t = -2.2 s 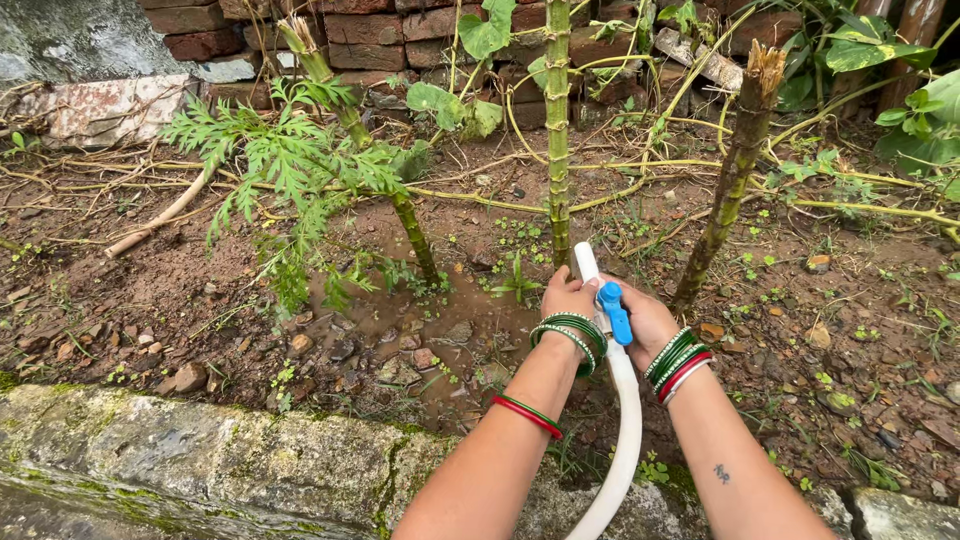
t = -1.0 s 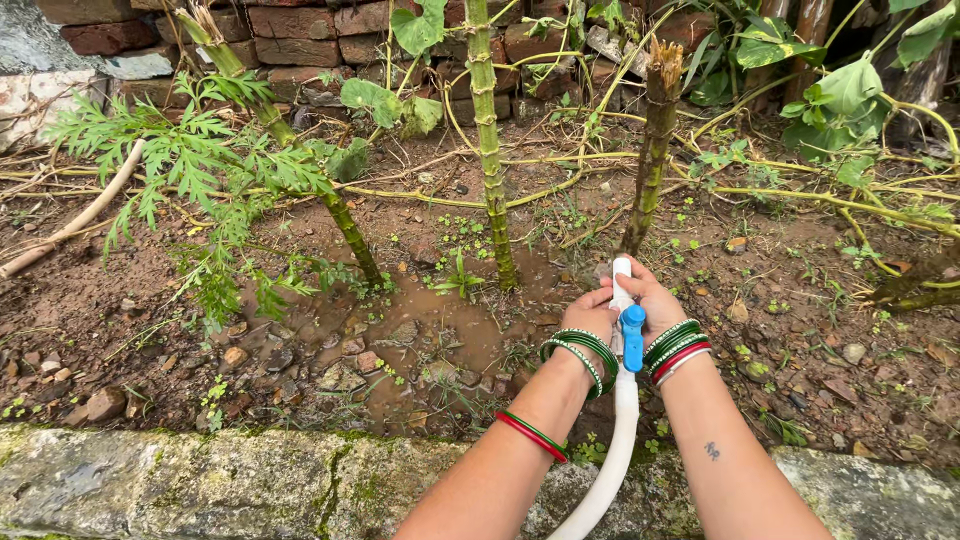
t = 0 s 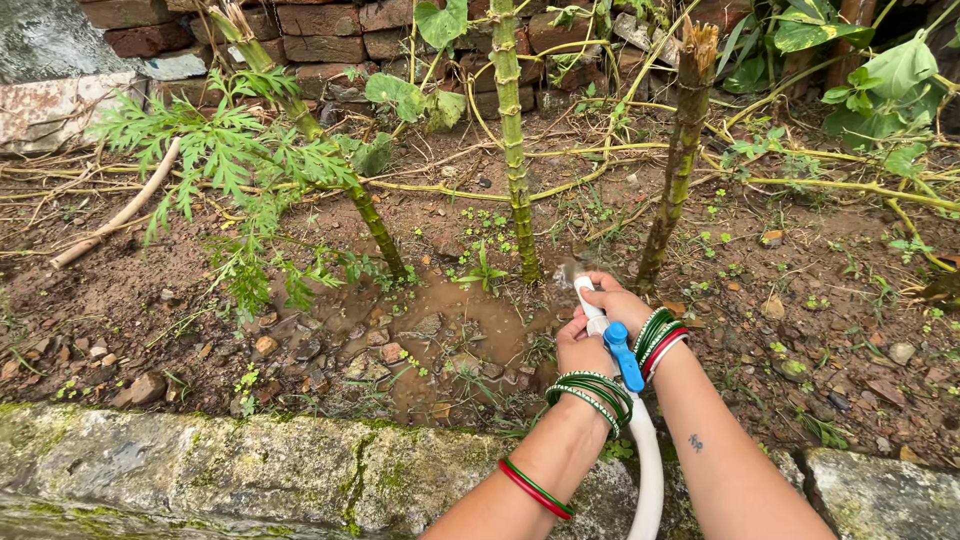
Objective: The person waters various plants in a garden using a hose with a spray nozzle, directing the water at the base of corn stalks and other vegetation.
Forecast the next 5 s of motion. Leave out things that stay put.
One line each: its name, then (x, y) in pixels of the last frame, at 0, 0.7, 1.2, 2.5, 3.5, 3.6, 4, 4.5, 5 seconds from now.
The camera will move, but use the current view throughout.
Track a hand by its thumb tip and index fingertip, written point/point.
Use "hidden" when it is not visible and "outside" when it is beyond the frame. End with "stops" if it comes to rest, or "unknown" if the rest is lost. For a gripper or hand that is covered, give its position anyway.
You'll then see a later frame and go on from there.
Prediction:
white hose with blue valve nozzle: (630, 384) (624, 387) (652, 396) (647, 409) (591, 398) (586, 395) (573, 395) (586, 400) (562, 409)
left hand: (597, 334)/(586, 317) (587, 331)/(580, 326) (627, 290)/(628, 276) (621, 289)/(624, 271) (518, 276)/(510, 263) (514, 271)/(506, 257) (489, 285)/(493, 269) (489, 295)/(480, 270) (470, 287)/(471, 270)
right hand: (584, 290)/(580, 280) (586, 288)/(580, 281) (634, 286)/(630, 276) (639, 310)/(636, 304) (545, 293)/(539, 287) (540, 293)/(534, 288) (520, 307)/(516, 304) (529, 309)/(522, 307) (492, 313)/(486, 310)

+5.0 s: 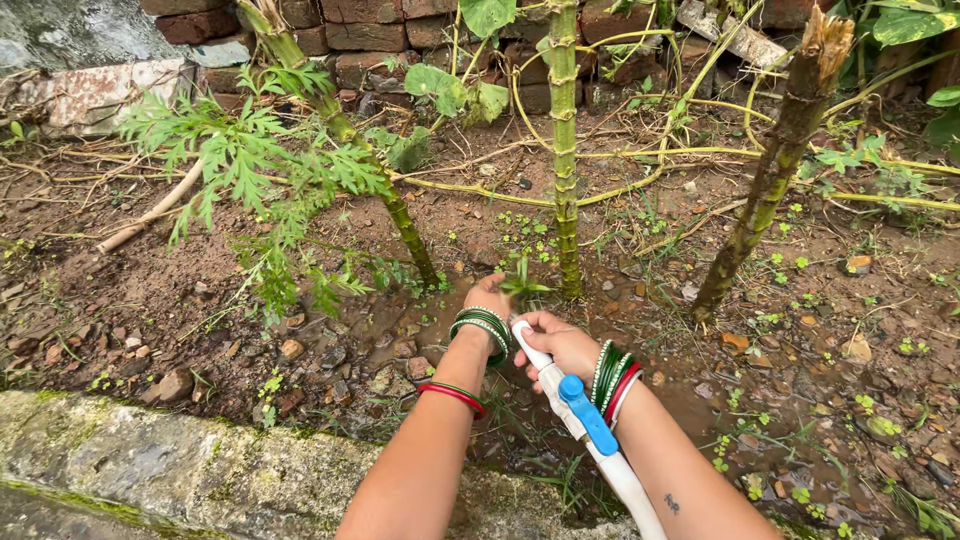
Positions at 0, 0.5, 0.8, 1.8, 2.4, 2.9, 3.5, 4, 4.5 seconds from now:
white hose with blue valve nozzle: (597, 442) (535, 394) (529, 375) (549, 407) (578, 425) (694, 448) (814, 460) outside (914, 450)
left hand: (502, 296)/(504, 277) (433, 270)/(442, 261) (437, 278)/(424, 249) (470, 300)/(480, 295) (490, 308)/(502, 279) (651, 315)/(651, 276) (832, 368)/(848, 344) outside outside
right hand: (525, 331)/(518, 326) (460, 299)/(458, 295) (465, 282)/(465, 277) (484, 308)/(488, 305) (515, 308)/(517, 305) (653, 292)/(654, 290) (860, 325)/(856, 319) outside (951, 345)/(933, 339)

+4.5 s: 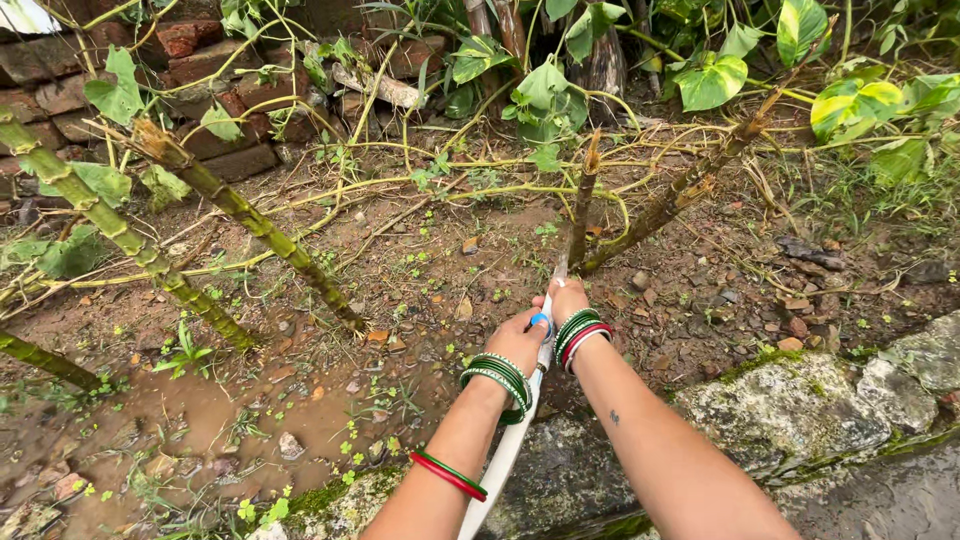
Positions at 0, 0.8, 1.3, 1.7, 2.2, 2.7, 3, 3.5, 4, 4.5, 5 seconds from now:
white hose with blue valve nozzle: (537, 370) (569, 361) (575, 350) (573, 353) (557, 359) (526, 349) (532, 350) (549, 365) (568, 373) (607, 363) (707, 354)
left hand: (542, 324)/(537, 310) (599, 301)/(592, 293) (596, 301)/(579, 289) (591, 303)/(582, 290) (598, 322)/(571, 290) (547, 316)/(539, 300) (554, 318)/(547, 308) (572, 331)/(558, 313) (587, 339)/(571, 318) (610, 351)/(603, 324) (716, 339)/(711, 309)
right hand: (553, 284)/(547, 284) (599, 265)/(595, 264) (591, 262)/(586, 262) (586, 263)/(583, 262) (571, 262)/(566, 264) (518, 272)/(532, 266) (524, 273)/(537, 265) (550, 277)/(550, 283) (584, 277)/(591, 281) (626, 280)/(636, 282) (724, 262)/(749, 259)

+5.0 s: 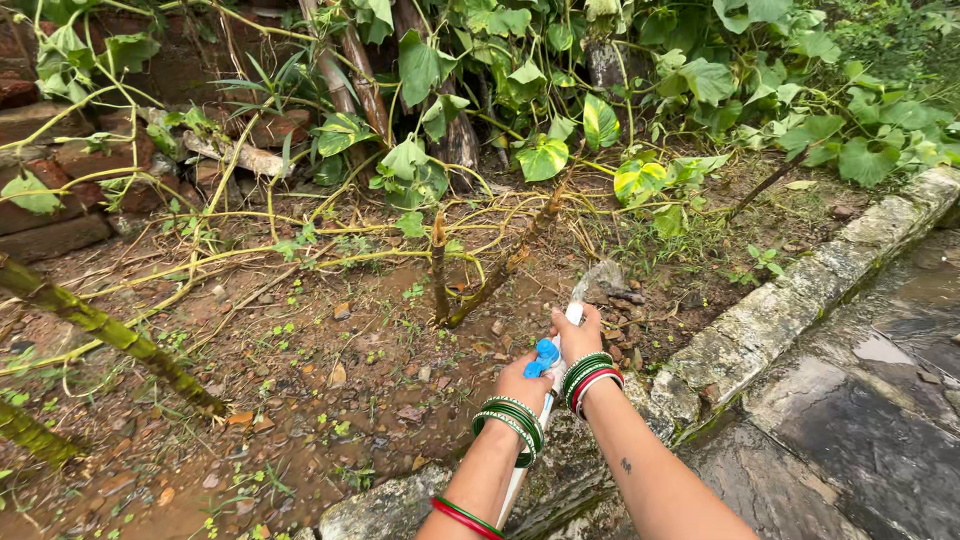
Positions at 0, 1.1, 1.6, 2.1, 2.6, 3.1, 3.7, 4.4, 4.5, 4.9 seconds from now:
white hose with blue valve nozzle: (550, 390) (613, 382) (627, 383) (629, 382) (624, 383) (623, 383) (621, 382) (611, 379) (606, 376) (580, 367)
left hand: (553, 377)/(548, 352) (615, 375)/(616, 353) (627, 376)/(627, 353) (629, 379)/(628, 356) (626, 377)/(626, 354) (625, 378)/(625, 353) (623, 377)/(623, 355) (614, 377)/(612, 352) (608, 374)/(606, 352) (579, 368)/(575, 344)
right hand: (555, 311)/(574, 306) (629, 312)/(644, 315) (645, 318)/(660, 320) (645, 319)/(659, 322) (641, 317)/(655, 319) (640, 316)/(653, 319) (637, 316)/(650, 318) (624, 312)/(636, 315) (617, 310)/(629, 312) (582, 300)/(593, 301)

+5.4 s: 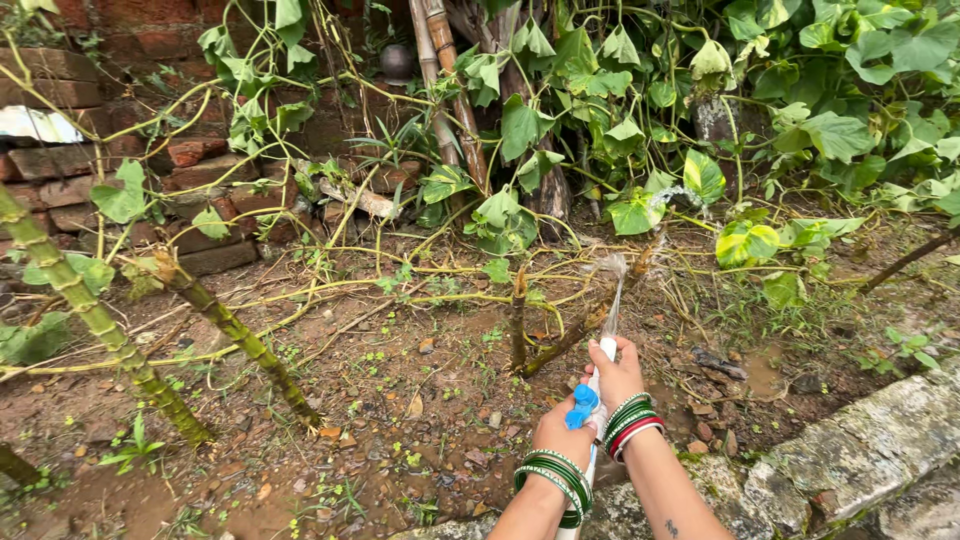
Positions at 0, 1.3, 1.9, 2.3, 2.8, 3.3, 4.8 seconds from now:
white hose with blue valve nozzle: (595, 423) (498, 412) (492, 405) (486, 390) (499, 387) (494, 388) (359, 434)
left hand: (592, 425)/(587, 396) (495, 414)/(490, 392) (476, 363)/(467, 342) (467, 289)/(470, 276) (488, 284)/(502, 273) (475, 285)/(489, 276) (283, 340)/(307, 339)
right hand: (591, 343)/(604, 343) (480, 345)/(498, 324) (471, 329)/(490, 308) (466, 308)/(483, 288) (484, 300)/(500, 283) (475, 305)/(490, 287) (300, 366)/(310, 340)

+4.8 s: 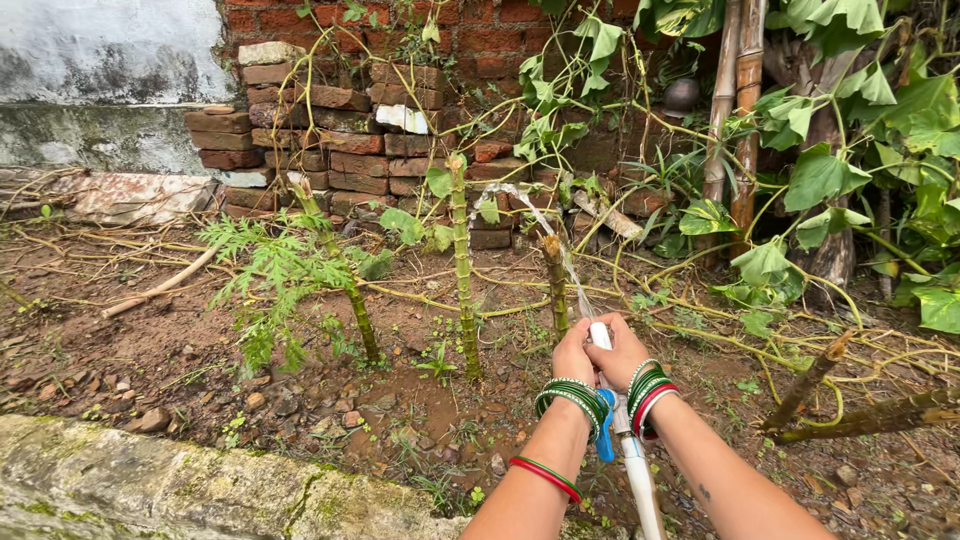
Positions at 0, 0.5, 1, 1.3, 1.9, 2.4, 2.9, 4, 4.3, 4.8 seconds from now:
white hose with blue valve nozzle: (622, 422) (591, 429) (584, 443) (577, 453) (520, 466) (496, 462) (484, 458) (513, 452) (515, 452) (526, 456)
left hand: (581, 321)/(596, 326) (541, 337)/(555, 339) (528, 357)/(542, 360) (525, 381)/(531, 372) (465, 396)/(477, 390) (445, 396)/(457, 392) (435, 393)/(446, 388) (469, 386)/(477, 380) (473, 388)/(483, 382) (485, 391)/(496, 386)
right hand: (585, 347)/(594, 328) (547, 362)/(554, 341) (536, 379)/(541, 361) (524, 385)/(524, 367) (453, 398)/(461, 384) (433, 401)/(439, 388) (420, 398)/(428, 386) (470, 388)/(476, 378) (474, 388)/(480, 380) (485, 391)/(491, 384)

